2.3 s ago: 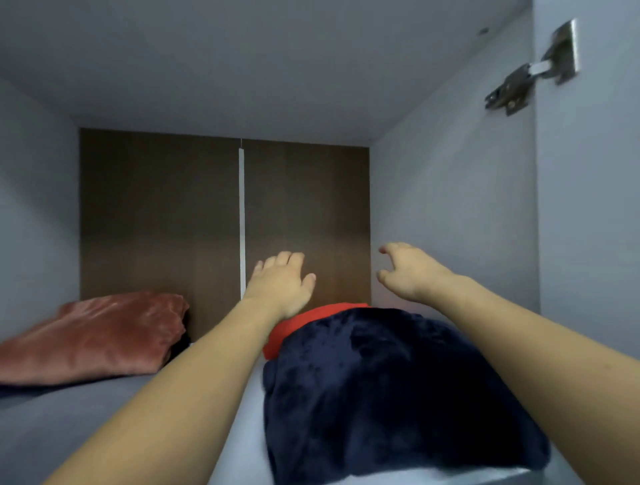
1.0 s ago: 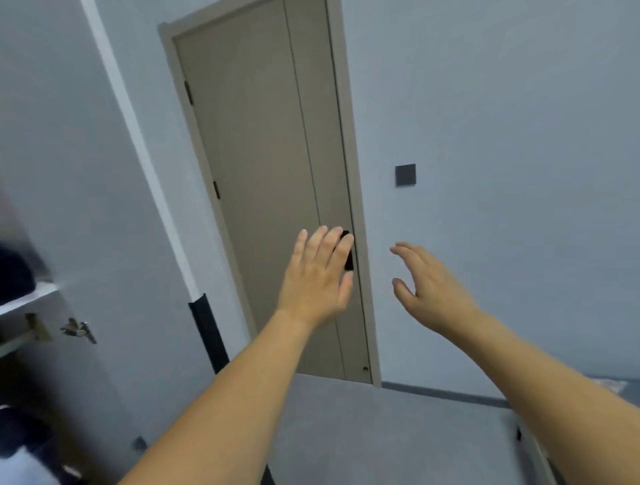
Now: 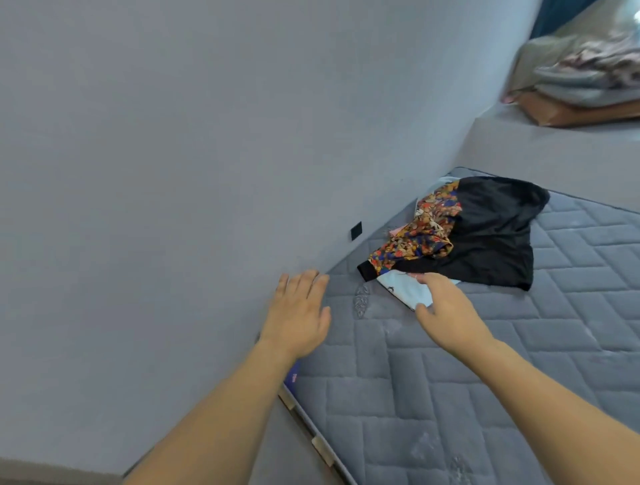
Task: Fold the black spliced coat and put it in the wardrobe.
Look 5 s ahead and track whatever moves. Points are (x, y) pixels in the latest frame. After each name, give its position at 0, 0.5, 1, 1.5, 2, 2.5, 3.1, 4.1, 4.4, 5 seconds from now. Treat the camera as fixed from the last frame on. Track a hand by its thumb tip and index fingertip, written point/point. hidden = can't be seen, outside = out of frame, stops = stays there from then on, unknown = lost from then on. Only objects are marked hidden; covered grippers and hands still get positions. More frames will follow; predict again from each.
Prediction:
black sweatshirt with colorful bear-print panel: (478, 230) (478, 230) (478, 230) (462, 243) (472, 265) (535, 374) (568, 406) outside outside (635, 445)
left hand: (326, 309)/(321, 287) (401, 278)/(405, 273) (429, 283)/(434, 267) (433, 276)/(437, 267) (438, 325)/(435, 324) outside (543, 478)/(553, 461) outside outside outside
right hand: (420, 308)/(417, 282) (448, 291)/(448, 279) (468, 285)/(473, 276) (473, 284)/(474, 281) (476, 323)/(484, 333) outside outside outside outside outside

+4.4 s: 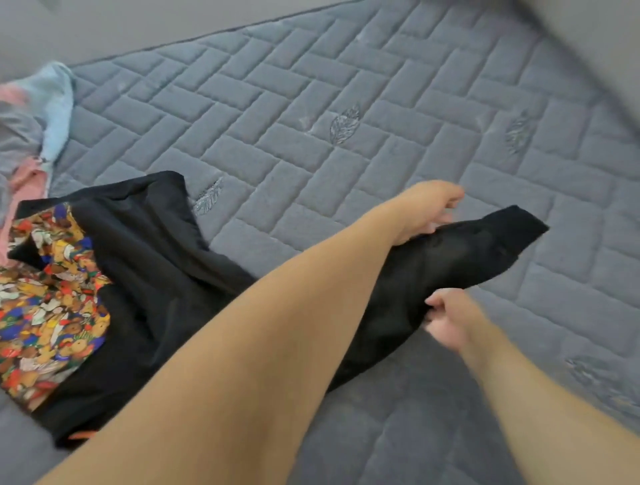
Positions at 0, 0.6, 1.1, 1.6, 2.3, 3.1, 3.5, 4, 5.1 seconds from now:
black sweatshirt with colorful bear-print panel: (160, 290) (201, 287) (148, 297) (149, 307) (192, 271) (208, 257) (204, 240) (214, 269) (94, 289)
left hand: (458, 200)/(462, 209) (318, 284)/(316, 258) (173, 350)/(169, 310) (153, 404)/(165, 392) (175, 198)/(172, 180) (224, 173)/(209, 173) (231, 141)/(226, 134) (203, 237)/(198, 218) outside
right hand: (424, 307)/(414, 289) (437, 324)/(482, 320) (208, 242)/(238, 241) (189, 245)/(223, 248) (249, 214)/(272, 194) (266, 210)/(278, 195) (268, 208)/(280, 203) (272, 210)/(282, 214) (79, 315)/(96, 291)

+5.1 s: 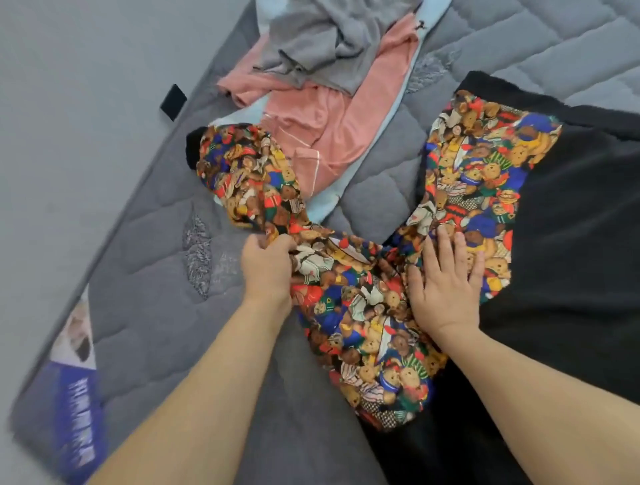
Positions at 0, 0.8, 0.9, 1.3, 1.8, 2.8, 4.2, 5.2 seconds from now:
black sweatshirt with colorful bear-print panel: (555, 290) (591, 351) (614, 355) outside (608, 348) (440, 365) (606, 344) (459, 354)
left hand: (295, 246)/(285, 243) (182, 210)/(202, 206) (185, 208)/(197, 191) (236, 343)/(213, 276) (394, 482)/(417, 445) (123, 276)/(141, 290) (470, 465)/(434, 477) (143, 290)/(112, 303)
right hand: (414, 266)/(428, 240) (443, 313)/(459, 276) (470, 341)/(490, 299) (498, 464)/(490, 408) outside (259, 364)/(242, 319) outside (254, 426)/(247, 356)

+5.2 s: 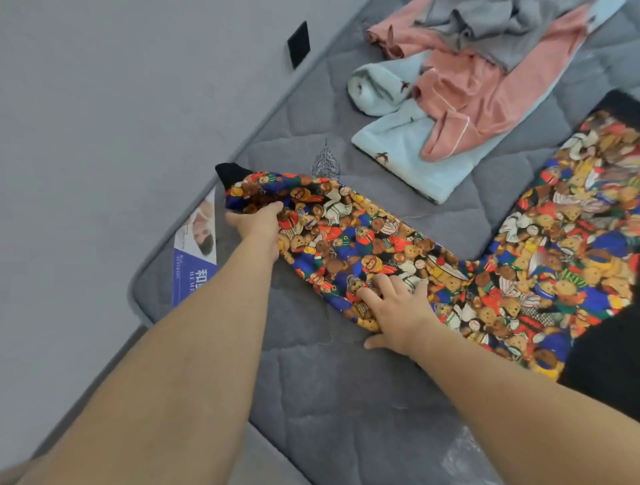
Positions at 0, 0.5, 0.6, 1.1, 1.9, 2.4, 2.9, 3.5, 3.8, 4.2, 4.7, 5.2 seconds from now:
black sweatshirt with colorful bear-print panel: (595, 320) outside outside outside (628, 313) outside outside outside outside outside outside outside
left hand: (280, 204)/(241, 211) (337, 173)/(329, 173) (437, 207)/(432, 198) outside outside outside outside outside outside (545, 356)/(509, 328) (575, 379)/(567, 329) (635, 369)/(617, 326)
right hand: (363, 344)/(359, 287) (436, 333)/(441, 297) (523, 361)/(524, 331) outside outside outside outside outside outside outside outside outside

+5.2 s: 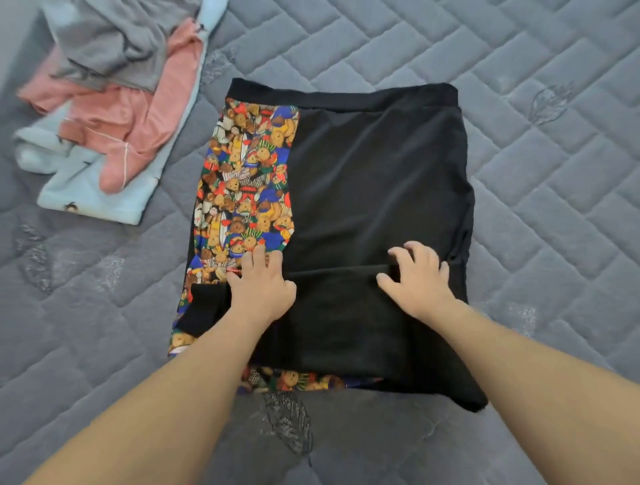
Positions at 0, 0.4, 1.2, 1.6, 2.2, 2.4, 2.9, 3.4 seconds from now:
black sweatshirt with colorful bear-print panel: (335, 230) (335, 230) (345, 226) (346, 230) (334, 284) (334, 290) (345, 292) (333, 297)
left hand: (289, 279)/(278, 253) (290, 146)/(300, 99) (288, 129)/(303, 88) (276, 126)/(277, 125) (220, 329)/(226, 326) (234, 386)/(234, 370) (204, 353)/(203, 356) (199, 240)/(190, 242)
right hand: (380, 273)/(390, 251) (376, 134)/(398, 102) (395, 119)/(401, 93) (404, 126)/(406, 116) (437, 330)/(429, 322) (443, 389)/(438, 370) (316, 376)/(329, 350) (225, 353)/(232, 331)

